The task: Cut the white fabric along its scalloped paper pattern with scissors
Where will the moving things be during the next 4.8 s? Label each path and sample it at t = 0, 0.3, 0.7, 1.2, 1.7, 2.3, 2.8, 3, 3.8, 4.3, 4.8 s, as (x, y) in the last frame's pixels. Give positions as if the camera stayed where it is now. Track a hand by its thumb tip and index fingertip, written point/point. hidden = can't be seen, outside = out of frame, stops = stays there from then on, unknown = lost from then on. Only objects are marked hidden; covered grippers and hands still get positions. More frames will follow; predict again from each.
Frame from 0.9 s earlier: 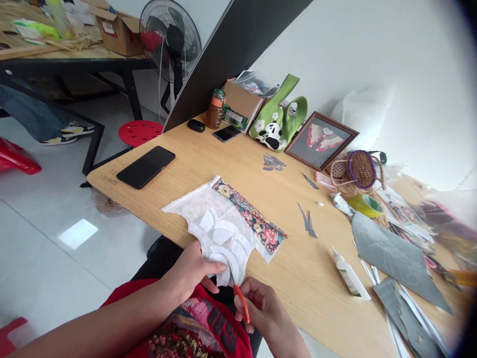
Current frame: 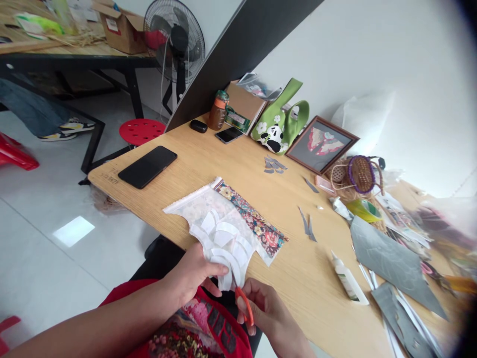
right hand: (235, 296)/(241, 309) (234, 294)/(240, 308) (235, 295)/(240, 307) (234, 295)/(239, 307) (236, 296)/(245, 308) (235, 294)/(244, 306) (236, 292)/(246, 304) (236, 293)/(245, 304) (237, 291)/(243, 301) (236, 292)/(245, 300) (238, 290)/(247, 299)

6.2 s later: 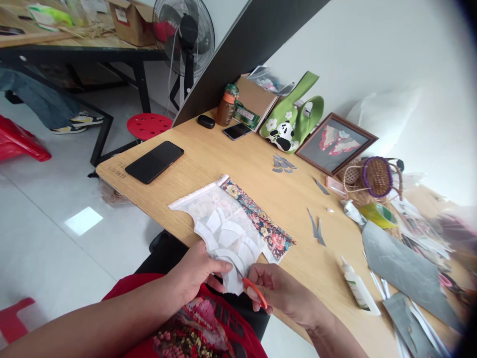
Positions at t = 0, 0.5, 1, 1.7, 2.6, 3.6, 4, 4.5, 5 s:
left hand: (236, 265)/(234, 248) (235, 266)/(234, 249) (235, 267)/(233, 249) (233, 265)/(228, 248) (234, 264)/(230, 250) (235, 261)/(235, 262) (234, 263)/(233, 265) stops
right hand: (243, 293)/(254, 295) (243, 294)/(254, 296) (242, 294)/(254, 294) (248, 298)/(255, 292) (243, 289)/(253, 286) stops

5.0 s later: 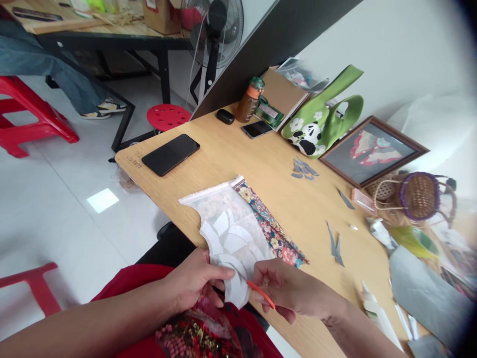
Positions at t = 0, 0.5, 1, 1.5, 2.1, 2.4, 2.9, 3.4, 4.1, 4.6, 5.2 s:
white-backed floral fabric with paper patterns: (238, 235) (238, 235) (238, 235) (238, 236) (236, 235) (236, 235) (235, 235) (234, 234) (246, 236) (263, 250) (264, 244)
orange-handled scissors: (250, 284) (250, 284) (251, 283) (250, 283) (249, 281) (249, 280) (250, 279) (266, 271) (256, 215) (280, 239) (255, 286)
left hand: (242, 275)/(239, 273) (241, 276)/(240, 277) (241, 275)/(238, 275) (239, 273)/(237, 278) (237, 272)/(236, 277) (237, 273)/(236, 278) (237, 273)/(236, 278) (237, 274)/(237, 276) (240, 267)/(235, 269) (244, 262)/(233, 264) (243, 256)/(233, 259)
right hand: (253, 301)/(259, 296) (250, 302)/(258, 295) (253, 299)/(259, 296) (254, 300)/(258, 294) (251, 297)/(258, 290) (251, 295)/(258, 289) (253, 295)/(259, 289) (267, 279)/(269, 279) (258, 224)/(254, 219) (284, 249)/(279, 242) (254, 293)/(256, 301)

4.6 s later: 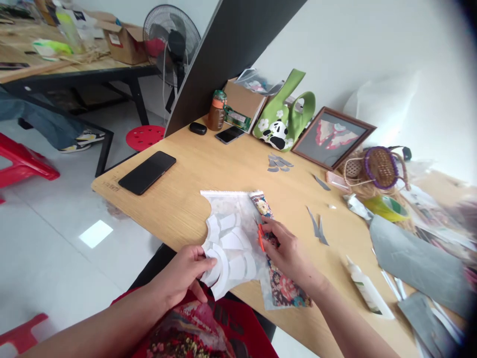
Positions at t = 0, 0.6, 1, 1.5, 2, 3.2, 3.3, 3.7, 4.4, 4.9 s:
white-backed floral fabric with paper patterns: (244, 245) (244, 239) (241, 235) (240, 233) (239, 234) stops
orange-handled scissors: (260, 232) (238, 280) (235, 274) (232, 269) (229, 267) stops
left hand: (225, 259)/(218, 265) (224, 254)/(219, 260) (223, 251)/(221, 257) stops
right hand: (264, 240)/(260, 235) (235, 286)/(244, 295) (232, 283)/(241, 290) (233, 272)/(236, 287) (228, 271)/(233, 282) (223, 269)/(232, 280) stops

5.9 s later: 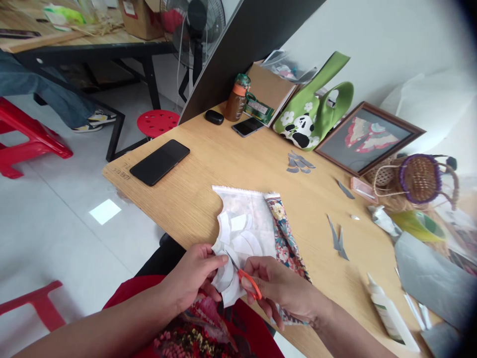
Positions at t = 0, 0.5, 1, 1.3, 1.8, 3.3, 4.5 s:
orange-handled scissors: (242, 273) (242, 274) (243, 274) (242, 273) (242, 271) (267, 238) (248, 276)
left hand: (236, 257)/(230, 267) (236, 256)/(230, 268) (234, 254)/(229, 261) (234, 258)/(228, 262) (234, 259)/(231, 264) (232, 254)/(227, 254) (235, 248)/(227, 250)
right hand: (238, 287)/(248, 286) (238, 288)/(248, 287) (237, 287)/(250, 286) (236, 285)/(249, 286) (238, 289)/(248, 282) (266, 242)/(264, 241) (243, 288)/(250, 291)

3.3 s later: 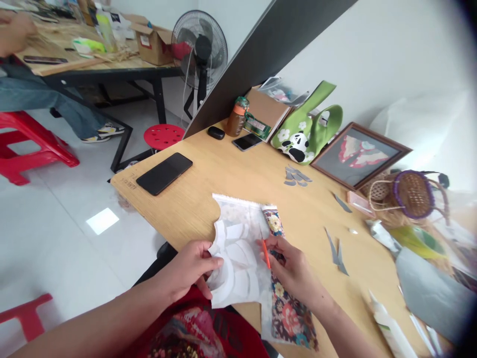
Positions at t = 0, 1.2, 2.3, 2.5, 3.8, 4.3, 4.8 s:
white-backed floral fabric with paper patterns: (251, 259) (255, 253) (254, 251) (253, 250) (252, 249) stops
orange-handled scissors: (265, 249) (246, 286) (240, 274) (240, 273) (238, 272) stops
left hand: (230, 263)/(226, 263) (233, 257)/(226, 260) (234, 256)/(223, 260) (233, 256)/(222, 261) (232, 254)/(225, 260) stops
right hand: (264, 253)/(262, 252) (240, 297)/(248, 302) (238, 281)/(241, 289) (238, 279)/(240, 288) (233, 281)/(242, 283) (233, 281)/(241, 279) (234, 276)/(242, 279)

